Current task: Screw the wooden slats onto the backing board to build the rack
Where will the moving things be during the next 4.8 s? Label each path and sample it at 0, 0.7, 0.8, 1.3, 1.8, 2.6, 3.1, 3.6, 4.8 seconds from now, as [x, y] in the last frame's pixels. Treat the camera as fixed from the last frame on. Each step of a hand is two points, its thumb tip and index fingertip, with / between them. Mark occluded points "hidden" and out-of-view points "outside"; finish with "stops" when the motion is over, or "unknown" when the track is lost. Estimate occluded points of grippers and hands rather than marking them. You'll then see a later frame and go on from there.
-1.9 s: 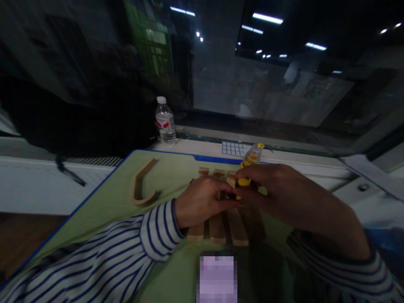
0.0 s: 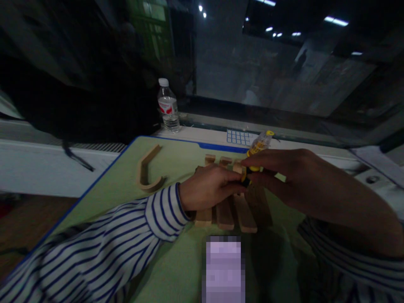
left hand: [243, 190]/[247, 192] [245, 193]/[246, 188] [245, 193]/[244, 191] [242, 193]/[245, 193] [239, 191]/[243, 192] [238, 240]/[242, 243] unknown
right hand: [256, 177]/[234, 173] [249, 180]/[246, 183] [251, 181]/[242, 181] [260, 180]/[236, 171] [252, 181]/[251, 187] [249, 180]/[239, 173] [245, 179]/[242, 183] [252, 180]/[232, 169] [252, 187]/[238, 187]

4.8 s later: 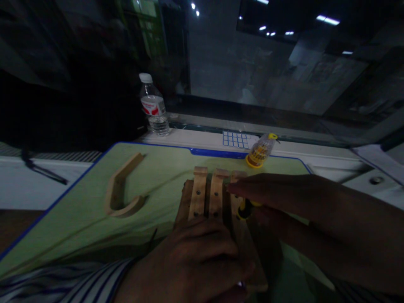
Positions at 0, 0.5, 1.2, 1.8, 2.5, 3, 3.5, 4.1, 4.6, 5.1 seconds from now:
yellow and black stubby screwdriver: [247, 207] [252, 206] [253, 199] [253, 201] [256, 202] [258, 200] [260, 201] [259, 201] [259, 200] [258, 206]
left hand: [252, 294]/[260, 284] [249, 295]/[258, 289] [251, 218]/[244, 205] [244, 217]/[246, 218] [250, 217]/[247, 213] [245, 216]/[248, 222] [252, 218]/[248, 217] [247, 216]/[250, 219] [250, 221]/[248, 211] [249, 216]/[248, 213]
right hand: [260, 221]/[240, 223] [255, 213]/[235, 197] [254, 207]/[236, 203] [255, 206]/[255, 213] [263, 206]/[233, 196] [255, 213]/[255, 215] [265, 218]/[239, 198] [260, 210]/[259, 216] [256, 214]/[255, 213] [266, 217]/[235, 198]

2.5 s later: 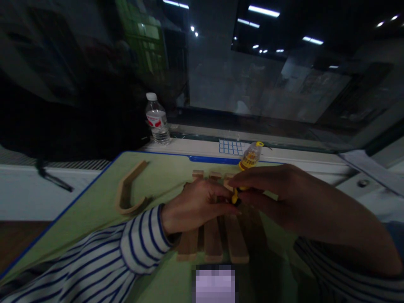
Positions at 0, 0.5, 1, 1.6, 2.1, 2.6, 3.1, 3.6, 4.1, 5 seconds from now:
right hand: [245, 197]/[221, 190] [238, 204]/[240, 206] [245, 207]/[226, 192] [243, 201]/[243, 208] [240, 205]/[240, 205] [247, 206]/[223, 191] [238, 202]/[228, 197] [238, 199]/[231, 196] [249, 200]/[227, 197] [248, 203]/[224, 190]

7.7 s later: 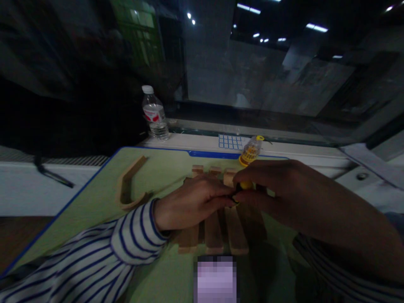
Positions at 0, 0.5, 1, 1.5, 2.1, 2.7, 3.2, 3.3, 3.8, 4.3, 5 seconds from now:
yellow and black stubby screwdriver: [242, 188] [242, 187] [242, 188] [239, 189] [240, 192] [236, 193] [238, 191] [238, 190] [235, 191] [239, 191] [236, 192]
left hand: [236, 202]/[236, 209] [229, 204]/[231, 206] [237, 257]/[229, 256] [231, 259]/[226, 260] [225, 256]/[228, 257] [223, 255]/[237, 247] [227, 254]/[246, 240] [226, 255]/[248, 243] [226, 258]/[237, 255] [226, 257]/[239, 251] [227, 257]/[244, 244]
right hand: [239, 198]/[231, 193] [240, 192]/[234, 187] [239, 191]/[229, 183] [240, 192]/[229, 187] [243, 196]/[228, 188] [239, 205]/[232, 207] [239, 198]/[230, 196] [239, 200]/[231, 198] [239, 200]/[219, 189] [242, 199]/[230, 195] [246, 201]/[218, 181]

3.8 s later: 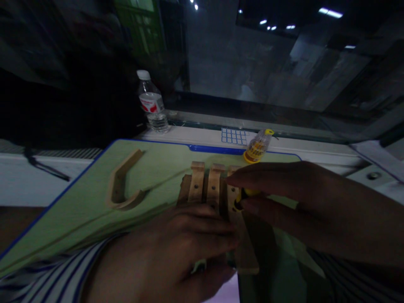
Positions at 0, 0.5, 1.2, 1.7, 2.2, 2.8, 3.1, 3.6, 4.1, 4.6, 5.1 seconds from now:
yellow and black stubby screwdriver: [244, 197] [248, 196] [245, 198] [250, 195] [247, 189] [251, 192] [249, 192] [250, 187] [253, 193] [251, 191] [250, 191]
left hand: [231, 275]/[243, 269] [230, 273]/[245, 265] [231, 273]/[252, 256] [229, 261]/[243, 249] [243, 208]/[241, 206] [246, 207]/[247, 206] [249, 207]/[246, 202] [240, 206]/[244, 211] [247, 209]/[239, 212] [240, 207]/[245, 213] [248, 209]/[246, 204]
right hand: [250, 208]/[224, 193] [251, 205]/[237, 199] [258, 209]/[223, 184] [251, 205]/[244, 209] [245, 201]/[241, 205] [258, 201]/[234, 194] [254, 199]/[234, 198] [242, 203]/[244, 193] [254, 211]/[230, 192] [253, 197]/[248, 198] [248, 199]/[242, 194]

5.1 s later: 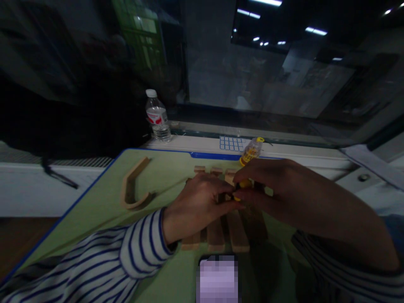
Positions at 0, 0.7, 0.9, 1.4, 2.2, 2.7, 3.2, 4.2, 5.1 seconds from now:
left hand: [242, 204]/[241, 201] [236, 204]/[243, 207] [236, 203]/[242, 209] [242, 203]/[236, 204] [239, 201]/[243, 208] [243, 202]/[237, 201] [238, 200]/[241, 206] [239, 204]/[241, 200] [212, 198]/[217, 195]
right hand: [240, 194]/[236, 190] [242, 193]/[228, 191] [239, 198]/[228, 191] [239, 200]/[235, 195] [241, 196]/[227, 191] [242, 201]/[230, 193] [244, 196]/[230, 192] [250, 199]/[228, 193] [251, 200]/[234, 190]

